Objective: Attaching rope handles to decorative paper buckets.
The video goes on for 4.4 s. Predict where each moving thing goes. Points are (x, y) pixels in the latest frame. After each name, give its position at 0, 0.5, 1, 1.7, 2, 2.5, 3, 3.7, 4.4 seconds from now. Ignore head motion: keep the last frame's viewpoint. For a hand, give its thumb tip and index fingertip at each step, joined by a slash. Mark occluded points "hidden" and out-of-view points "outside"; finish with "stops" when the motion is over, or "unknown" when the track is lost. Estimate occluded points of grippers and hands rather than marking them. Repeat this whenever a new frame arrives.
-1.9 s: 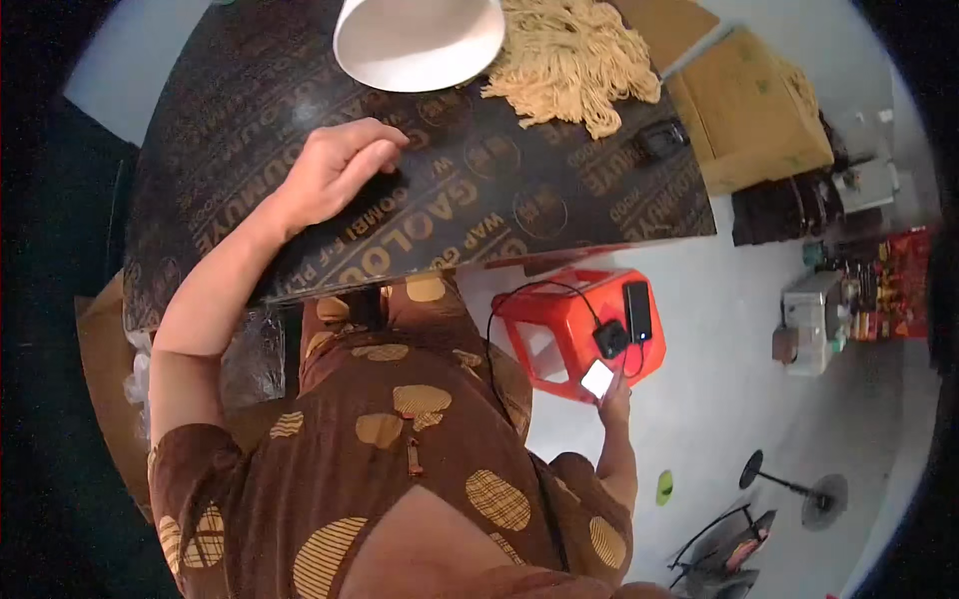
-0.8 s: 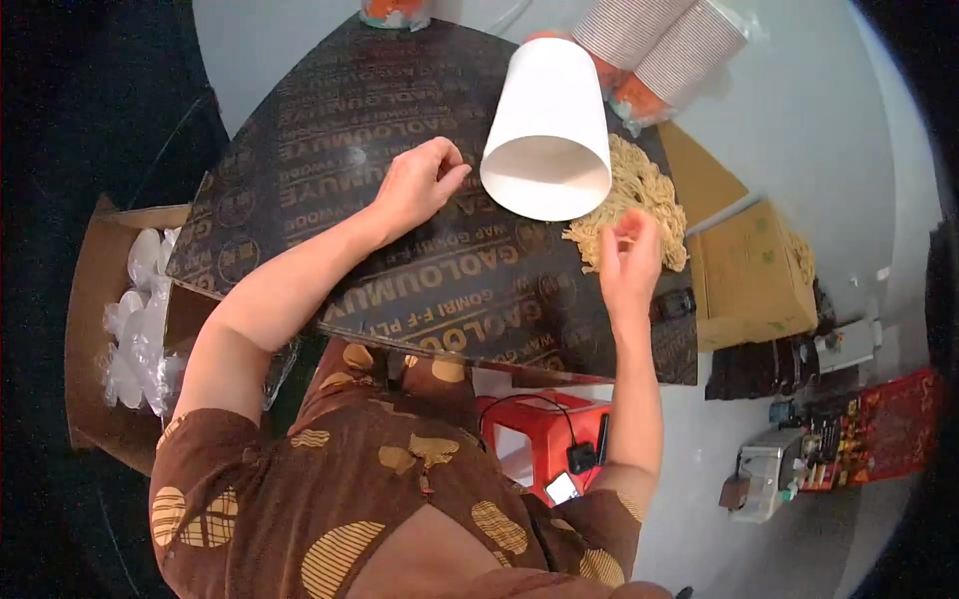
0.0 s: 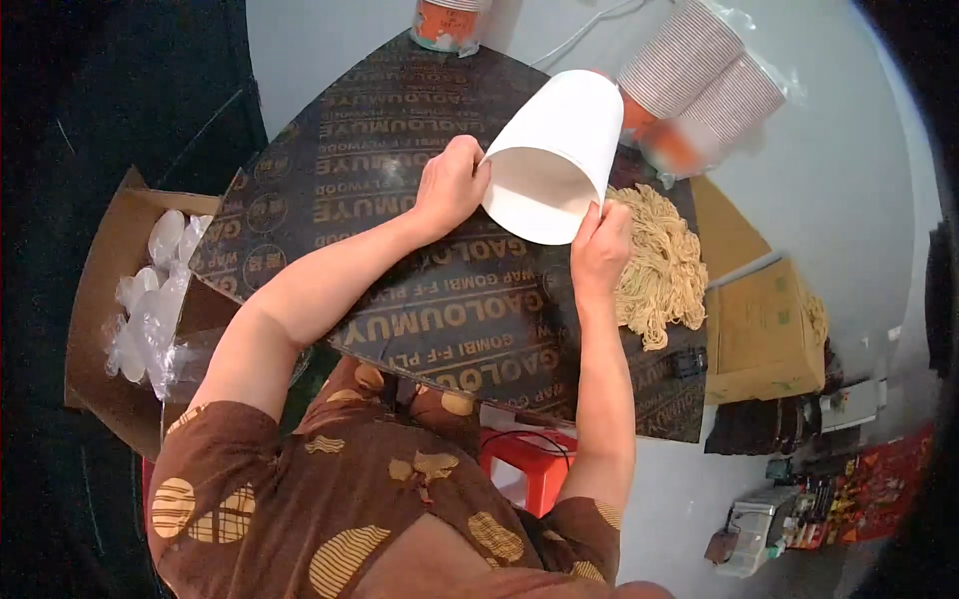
orange printed paper bucket: (541, 192) (537, 187) (557, 180) (539, 189) (531, 174) (528, 176) (539, 183) (524, 172) (502, 228)
stack of white-rimmed nested buckets: (557, 153) (549, 145) (562, 136) (560, 120) (558, 114) (554, 108) (584, 168) stops
left hand: (488, 160)/(474, 160) (482, 161)/(469, 158) (492, 167)/(502, 147) (481, 160)/(481, 142) (474, 148)/(479, 137) (463, 155)/(483, 132) (474, 194)/(503, 141) (448, 134)/(466, 114) (448, 170)/(474, 144)
right hand: (592, 206)/(602, 207) (583, 209)/(596, 215) (597, 213)/(601, 209) (577, 226)/(597, 182) (576, 208)/(581, 180) (609, 196)/(573, 200) (608, 205)/(579, 198) (632, 224)/(616, 216) (647, 313)/(648, 311)

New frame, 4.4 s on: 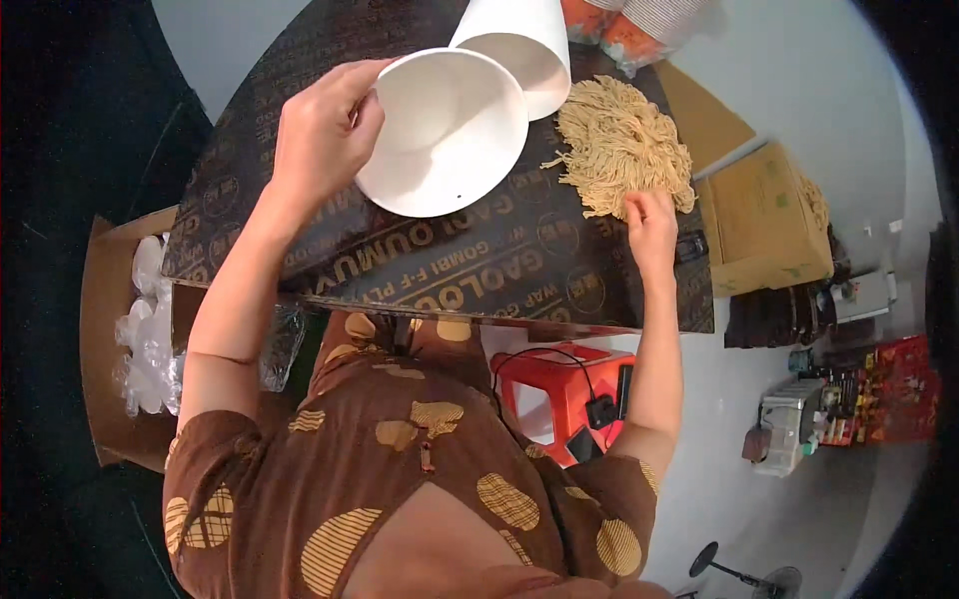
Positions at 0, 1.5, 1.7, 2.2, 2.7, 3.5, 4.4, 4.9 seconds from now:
orange printed paper bucket: (442, 132) (425, 146) (414, 136) (408, 136) (409, 138) (408, 142) (411, 160) (393, 165)
beige rope strand: hidden hidden (545, 244) (493, 233) (495, 231) (488, 231) (535, 224) (523, 232)
left hand: (372, 91)/(391, 59) (353, 159)/(358, 147) (354, 167)/(369, 185) (355, 177)/(372, 189) (355, 177)/(371, 187) (355, 180)/(371, 192) (371, 245)/(341, 275) (436, 224)/(433, 216)
right hand: (633, 201)/(633, 198) (549, 236)/(541, 234) (479, 280)/(464, 264) (490, 228)/(508, 191) (482, 223)/(503, 186) (475, 224)/(493, 186) (465, 214)/(494, 185) (457, 223)/(485, 186)

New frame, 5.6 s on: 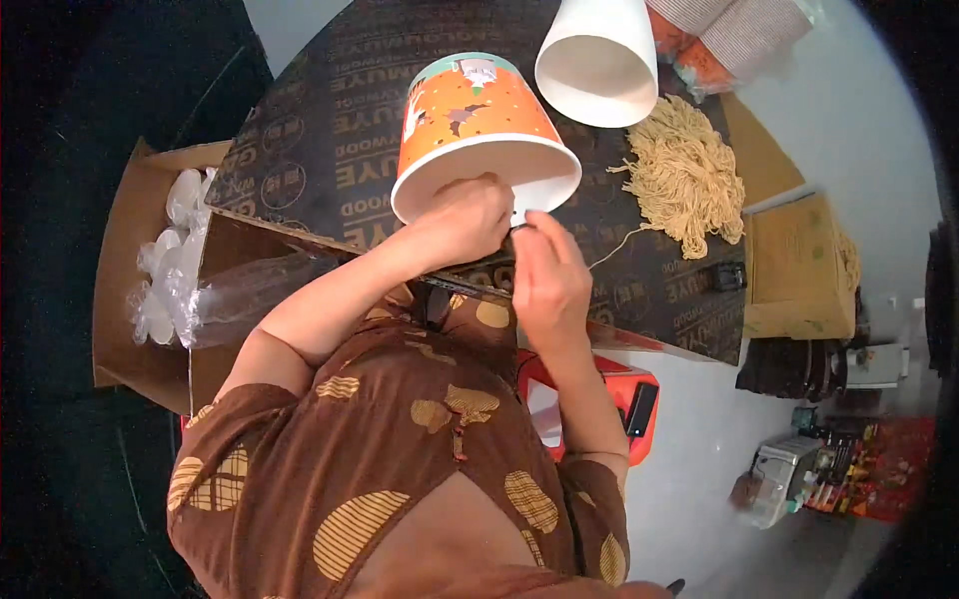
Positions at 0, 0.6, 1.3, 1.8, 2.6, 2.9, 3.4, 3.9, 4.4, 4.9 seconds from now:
orange printed paper bucket: (482, 141) (497, 141) (513, 145) (505, 145) (504, 142) (497, 138) stops
beige rope strand: (593, 264) (539, 282) (538, 296) (417, 309) (482, 272) (483, 268) (482, 270) stops
left hand: (500, 216)/(491, 215) (526, 207)/(517, 220) (525, 231)/(515, 234) (520, 224)/(513, 228) (516, 224)/(507, 227) (510, 224)/(505, 225) (504, 230)/(504, 230) (502, 220)/(507, 208) (495, 228)/(502, 212) (494, 217)/(495, 219)
right hand: (525, 245)/(525, 238) (546, 222)/(547, 220) (540, 224)/(540, 224) (530, 311)/(522, 298) (523, 227)/(529, 228) (522, 234)/(527, 233) (532, 220)/(536, 211) (522, 226)/(525, 202) (521, 225)/(519, 210) (516, 233)/(523, 229)

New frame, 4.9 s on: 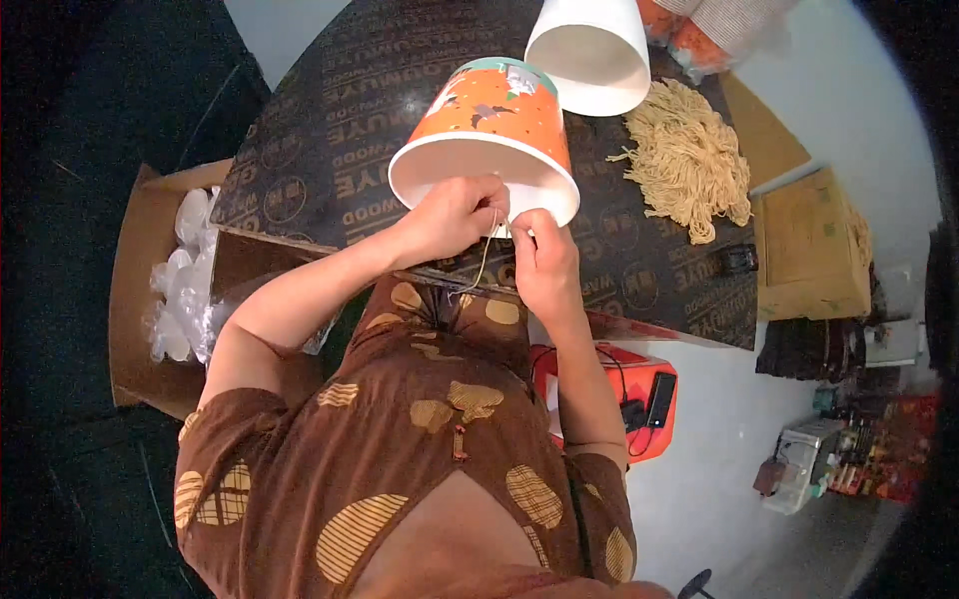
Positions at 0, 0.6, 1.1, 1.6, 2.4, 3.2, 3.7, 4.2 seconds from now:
orange printed paper bucket: (487, 141) (484, 138) (489, 135) (498, 134) (457, 144) (482, 235) (509, 160) (483, 148)
beige rope strand: (481, 273) (482, 274) (492, 270) (494, 270) (514, 280) (524, 316) (570, 264) (549, 282)
left hand: (493, 215)/(494, 218) (490, 208)/(481, 214) (504, 218)/(497, 225) (509, 228)/(511, 221) (532, 218)/(527, 216) (563, 144)/(557, 144) (616, 125)/(612, 120) (555, 141)/(549, 154)
right hand: (517, 230)/(524, 225) (528, 242)/(528, 230) (531, 239)/(531, 229) (525, 233)/(527, 234) (550, 226)/(552, 242) (572, 164)/(573, 154) (614, 146)/(617, 141) (575, 164)/(574, 157)

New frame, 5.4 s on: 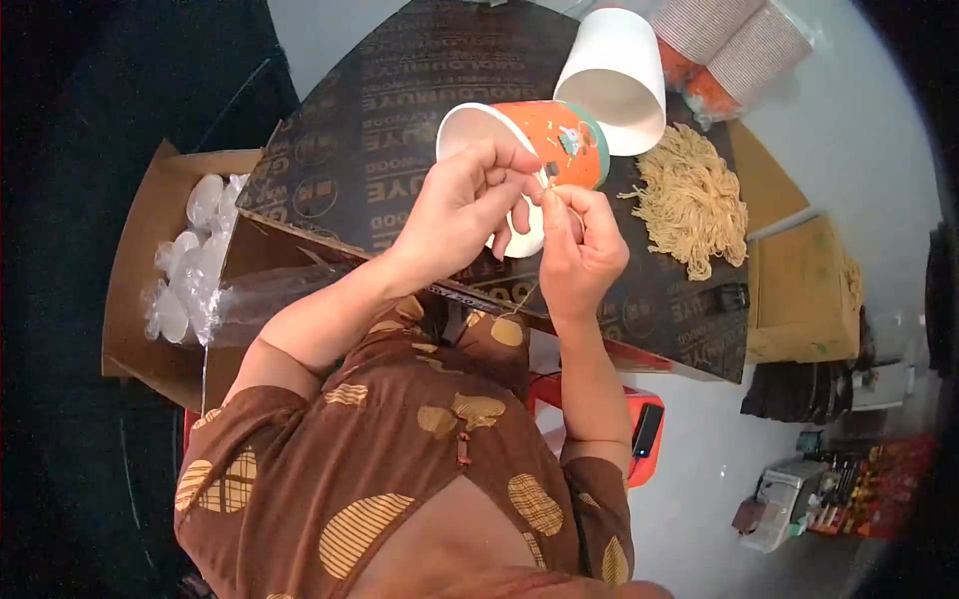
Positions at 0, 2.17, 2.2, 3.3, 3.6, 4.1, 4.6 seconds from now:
orange printed paper bucket: (521, 162) (511, 153) (512, 153) (489, 150) stops
beige rope strand: (530, 294) (510, 296) (510, 296) (510, 289) (511, 288) (522, 285) (537, 280)
left hand: (516, 180)/(535, 167) (501, 197)/(509, 192) (501, 197)/(509, 193) (512, 220)/(510, 208) (512, 219)/(508, 211) (500, 206)/(500, 210) (475, 193)/(453, 151)
right hand: (549, 199)/(551, 196) (532, 214)/(530, 200) (529, 214)/(529, 200) (532, 203)/(526, 207) (529, 206)/(524, 211) (541, 201)/(538, 217) (559, 207)/(558, 217)

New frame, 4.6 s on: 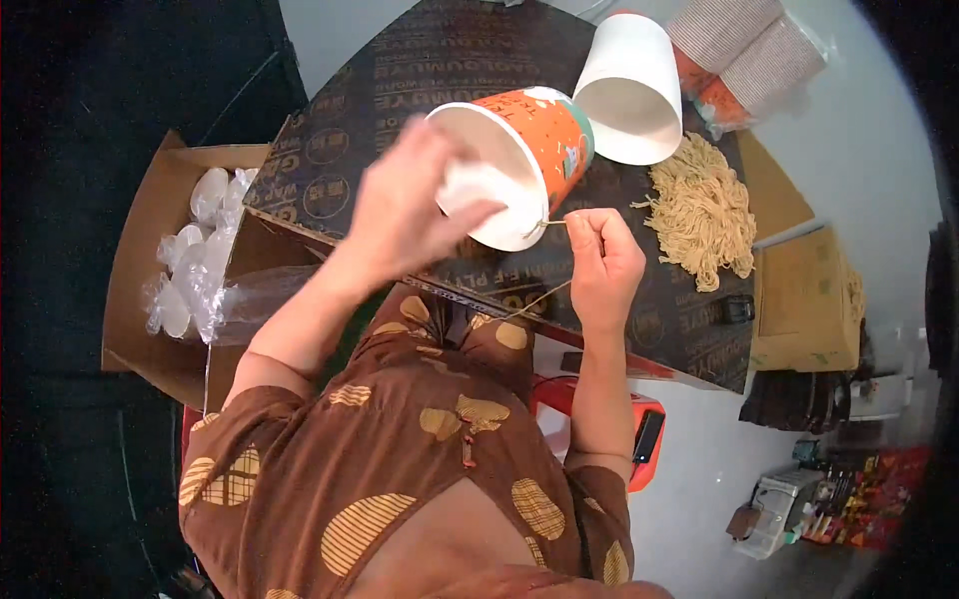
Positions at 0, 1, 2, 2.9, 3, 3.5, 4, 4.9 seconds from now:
orange printed paper bucket: (509, 162) (473, 100) (490, 147) (485, 157) (484, 157) (474, 146) (510, 159) (544, 174)
beige rope strand: (551, 291) (569, 235) (484, 281) (486, 260) (487, 259) (480, 264) (481, 297) (478, 323)
left hand: (492, 201)/(471, 158) (479, 167)/(492, 171) (496, 201)/(508, 245) (491, 215)/(520, 238) (493, 216)/(526, 231) (480, 203)/(483, 243) (487, 217)/(479, 262) (497, 225)/(476, 277)
right hand: (576, 218)/(574, 227) (592, 281)/(591, 270) (554, 273)/(555, 256) (573, 273)/(571, 266) (579, 274)/(577, 267) (574, 293)/(571, 275) (607, 300)/(608, 287) (552, 287)/(566, 300)

